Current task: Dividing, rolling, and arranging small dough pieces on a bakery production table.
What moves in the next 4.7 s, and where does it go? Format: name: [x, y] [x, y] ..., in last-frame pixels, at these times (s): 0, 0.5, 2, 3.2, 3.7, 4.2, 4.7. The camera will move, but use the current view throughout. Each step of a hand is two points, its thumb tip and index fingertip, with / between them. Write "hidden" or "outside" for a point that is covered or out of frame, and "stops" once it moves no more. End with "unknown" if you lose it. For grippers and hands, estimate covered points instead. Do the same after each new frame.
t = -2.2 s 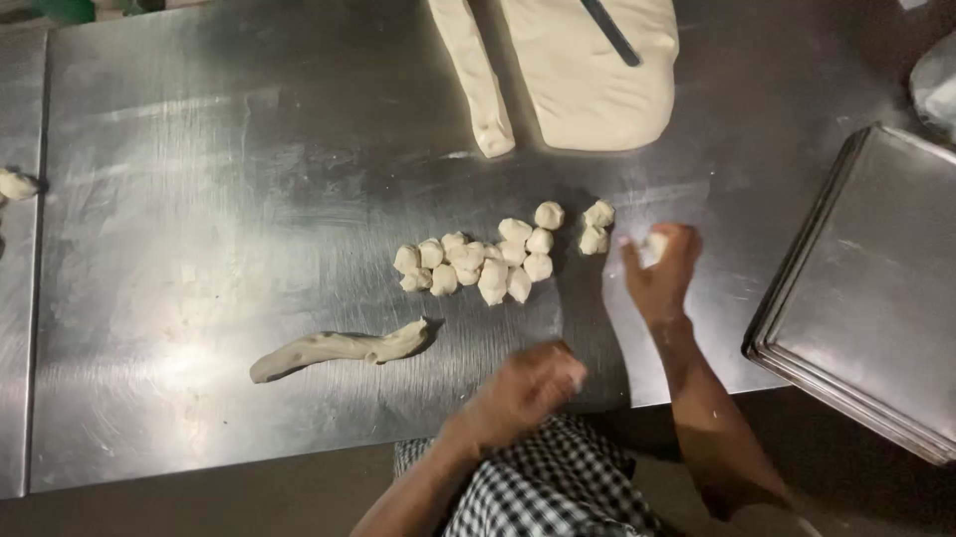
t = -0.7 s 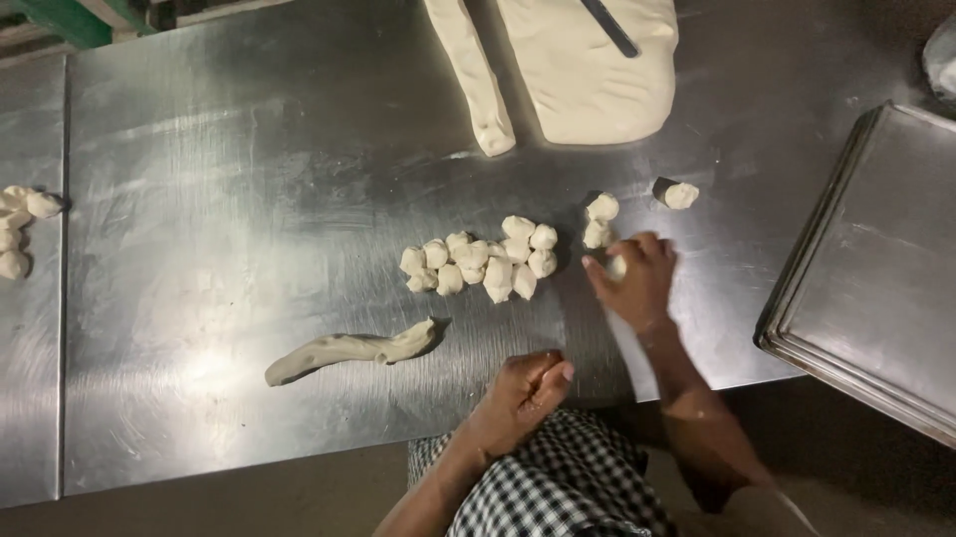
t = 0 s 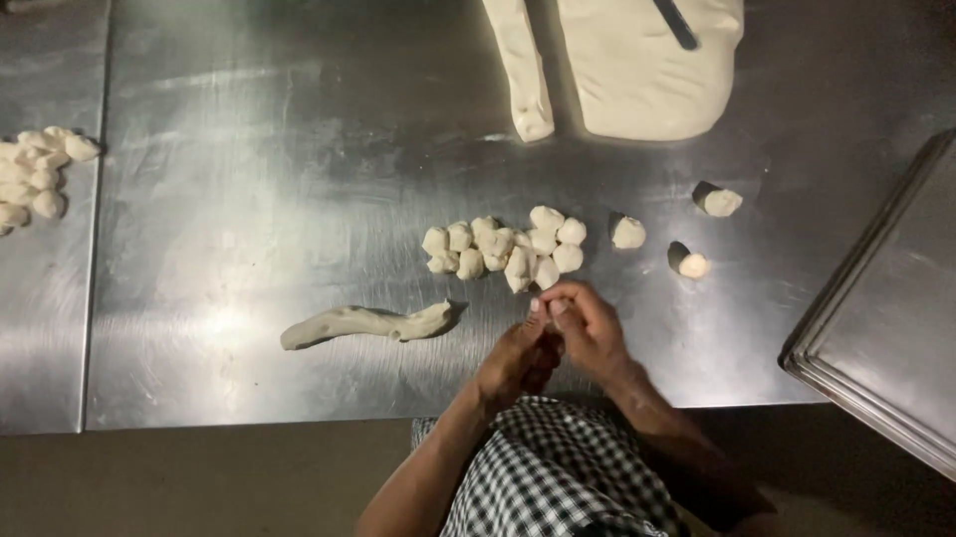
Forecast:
small dough piece: [556, 310] hidden [639, 156] stops
small dough piece: [629, 233] [629, 233] [588, 231] hidden [607, 190] stops
small dough piece: [572, 231] [572, 231] [572, 231] [588, 220] stops
small dough piece: [568, 258] [568, 258] [568, 258] [568, 258] [556, 260] [557, 315] [552, 288]
left hand: [526, 305]/[535, 358] [546, 346]/[548, 370] [549, 347]/[549, 365] [578, 404]/[567, 415] [513, 331]/[515, 354] [520, 313]/[539, 353] [551, 351]/[550, 370]
right hand: [555, 305]/[547, 298] [549, 312]/[569, 330] [563, 230]/[581, 211] [560, 222]/[580, 222] [551, 266]/[560, 249] [533, 315]/[536, 315] [534, 276]/[546, 281]

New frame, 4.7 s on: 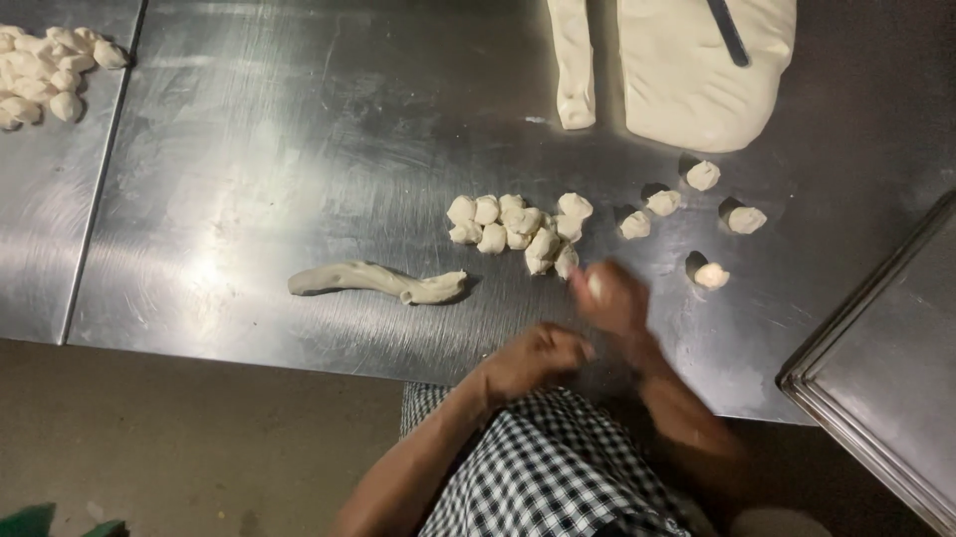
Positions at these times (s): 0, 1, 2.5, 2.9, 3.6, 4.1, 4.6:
small dough piece: [595, 283] [643, 147] stops
small dough piece: [574, 206] [566, 277] [595, 198] stops
small dough piece: [568, 227] [568, 227] [577, 267] [598, 257] [629, 242] stops
small dough piece: [566, 263] [566, 263] [566, 263] [566, 263] [565, 255] [439, 292] [532, 270]
left hand: [587, 343]/[580, 362] [529, 262]/[553, 316] [527, 273]/[534, 321] [573, 363]/[575, 353] [443, 313]/[463, 297] [422, 272]/[435, 321] [419, 370]/[425, 383]
right hand: [581, 267]/[591, 275] [571, 259]/[554, 264] [584, 275]/[574, 252] [562, 302]/[568, 309] [574, 264]/[579, 226] [454, 282]/[449, 281] [523, 259]/[541, 271]

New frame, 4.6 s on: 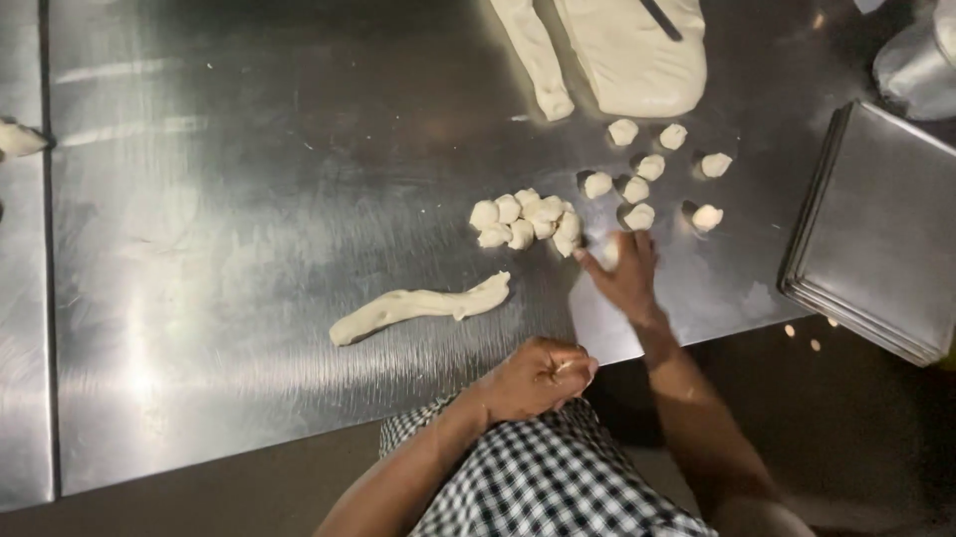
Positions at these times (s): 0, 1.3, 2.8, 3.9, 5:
small dough piece: [608, 254] [649, 249] stops
small dough piece: [569, 228] [638, 276] [628, 155] stops
small dough piece: [484, 215] [484, 215] [615, 244] [730, 84] [730, 84]
small dough piece: [550, 209] [550, 209] [550, 209] [561, 214] [617, 109]
left hand: [575, 367]/[580, 378] [595, 278]/[608, 304] [555, 251]/[592, 282] [555, 283]/[568, 300] [522, 262]/[529, 234]
right hand: [589, 248]/[607, 254] [622, 269]/[628, 266] [596, 259]/[565, 246] [570, 224]/[558, 203] [585, 126]/[607, 77]

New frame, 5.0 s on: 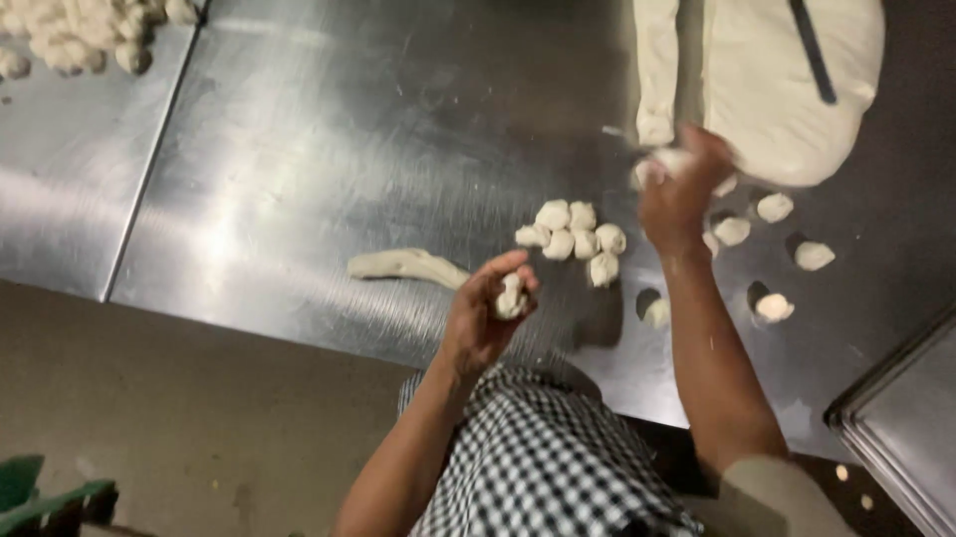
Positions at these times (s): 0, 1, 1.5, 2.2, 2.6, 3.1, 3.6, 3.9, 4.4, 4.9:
small dough piece: [672, 161] [648, 181] stops
small dough piece: [603, 268] [576, 277] [583, 291] [587, 319] [669, 223] [716, 214] [681, 183] stops
small dough piece: [611, 239] [611, 239] [611, 239] [611, 239] [611, 239] [611, 239] [609, 248] [616, 259] [599, 319] [625, 200]
left hand: [502, 277]/[523, 254] [546, 282]/[562, 314] [569, 296]/[561, 311] [564, 316]/[565, 333] [599, 358]/[593, 378] [561, 313]/[575, 324] [523, 310]/[537, 306] [537, 299]/[549, 312] [575, 313]/[584, 324] [563, 347]/[587, 323]
right hand: [636, 167]/[682, 123] [605, 242]/[573, 262] [580, 308]/[569, 260] [565, 298]/[575, 308] [656, 230]/[676, 197] [748, 210]/[738, 194] [620, 249]/[638, 234] [620, 265]/[633, 225] [572, 296]/[587, 304] [604, 215]/[634, 171]

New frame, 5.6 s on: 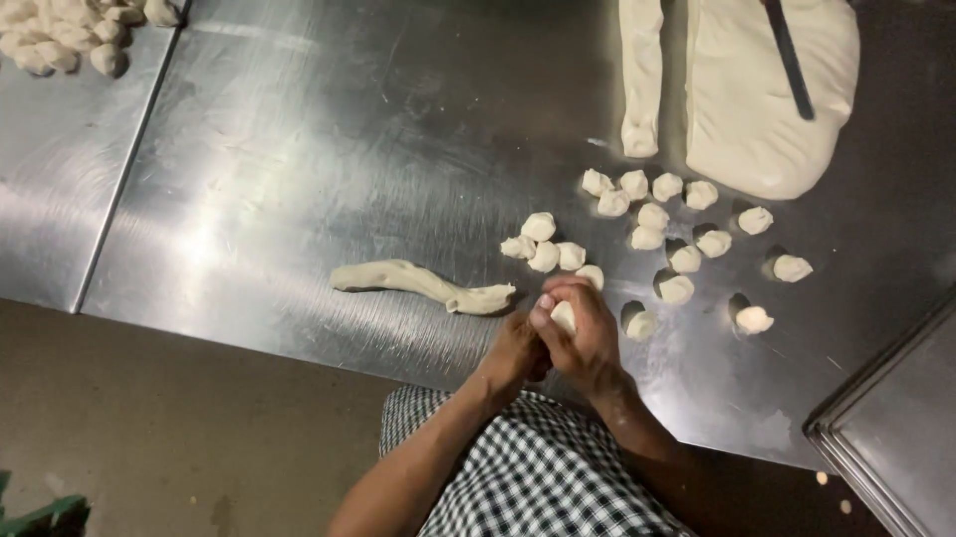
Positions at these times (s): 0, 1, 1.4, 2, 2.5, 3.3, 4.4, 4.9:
small dough piece: [563, 315] [616, 228] stops
small dough piece: [590, 276] [567, 331] [564, 336] [584, 279] [595, 246] stops
small dough piece: [571, 257] [571, 257] [571, 257] [567, 261] [561, 338] [618, 264] stops
small dough piece: [538, 227] [538, 227] [538, 227] [538, 227] [538, 227] [537, 331] [544, 194] [544, 194]
small dough piece: [544, 257] [544, 257] [544, 257] [544, 257] [544, 257] [544, 257] [537, 313] [556, 256]
left hand: [544, 303]/[555, 338] [541, 310]/[542, 356] [550, 356]/[549, 349] [531, 335]/[542, 333] [535, 321]/[542, 351] [512, 314]/[535, 350] [508, 303]/[528, 341] [539, 342]/[538, 377]
right hand: [540, 306]/[550, 292] [573, 323]/[563, 310] [535, 319]/[550, 323] [561, 267]/[567, 248] [536, 311]/[546, 315] [513, 343]/[513, 328] [532, 322]/[536, 299] [533, 251]/[555, 251]

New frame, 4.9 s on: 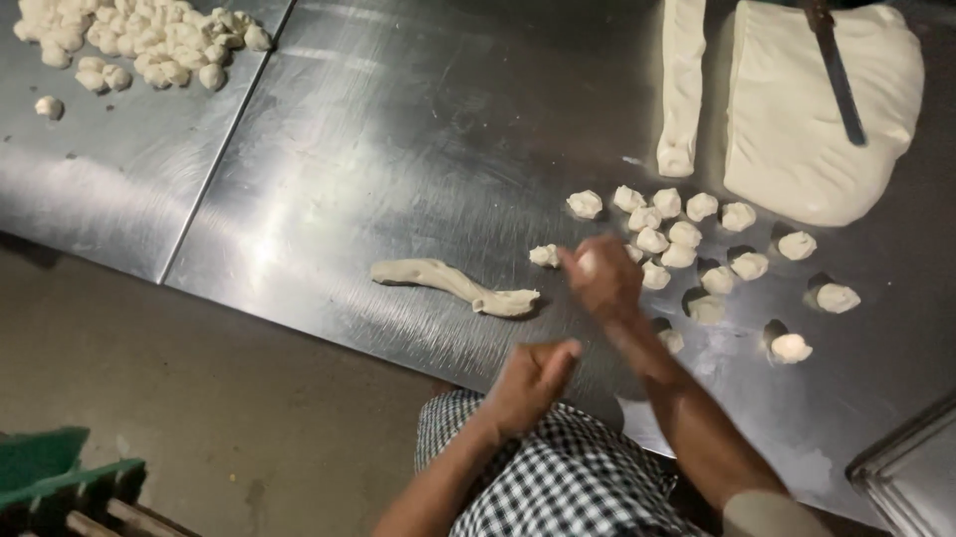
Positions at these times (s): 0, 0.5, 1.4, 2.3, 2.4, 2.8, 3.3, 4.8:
dough rope: [456, 282] [456, 282] [456, 282] [444, 324] [430, 329] [463, 282] [442, 340] [468, 328]
small dough piece: [587, 263] [603, 239] stops
small dough piece: [544, 255] [534, 250] hidden [606, 280] stops
left hand: [563, 336]/[559, 372] [496, 314]/[512, 339] [464, 286]/[473, 276] [398, 315]/[417, 290] [392, 334]/[410, 300] [478, 241]/[479, 202] [486, 376]/[511, 338] [548, 309]/[537, 299]
right hand: [564, 253]/[586, 254] [535, 267]/[532, 243] [526, 290]/[569, 247] [491, 370]/[507, 339] [452, 370]/[489, 346] [533, 261]/[585, 255] [520, 380]/[537, 360] [552, 300]/[551, 320]

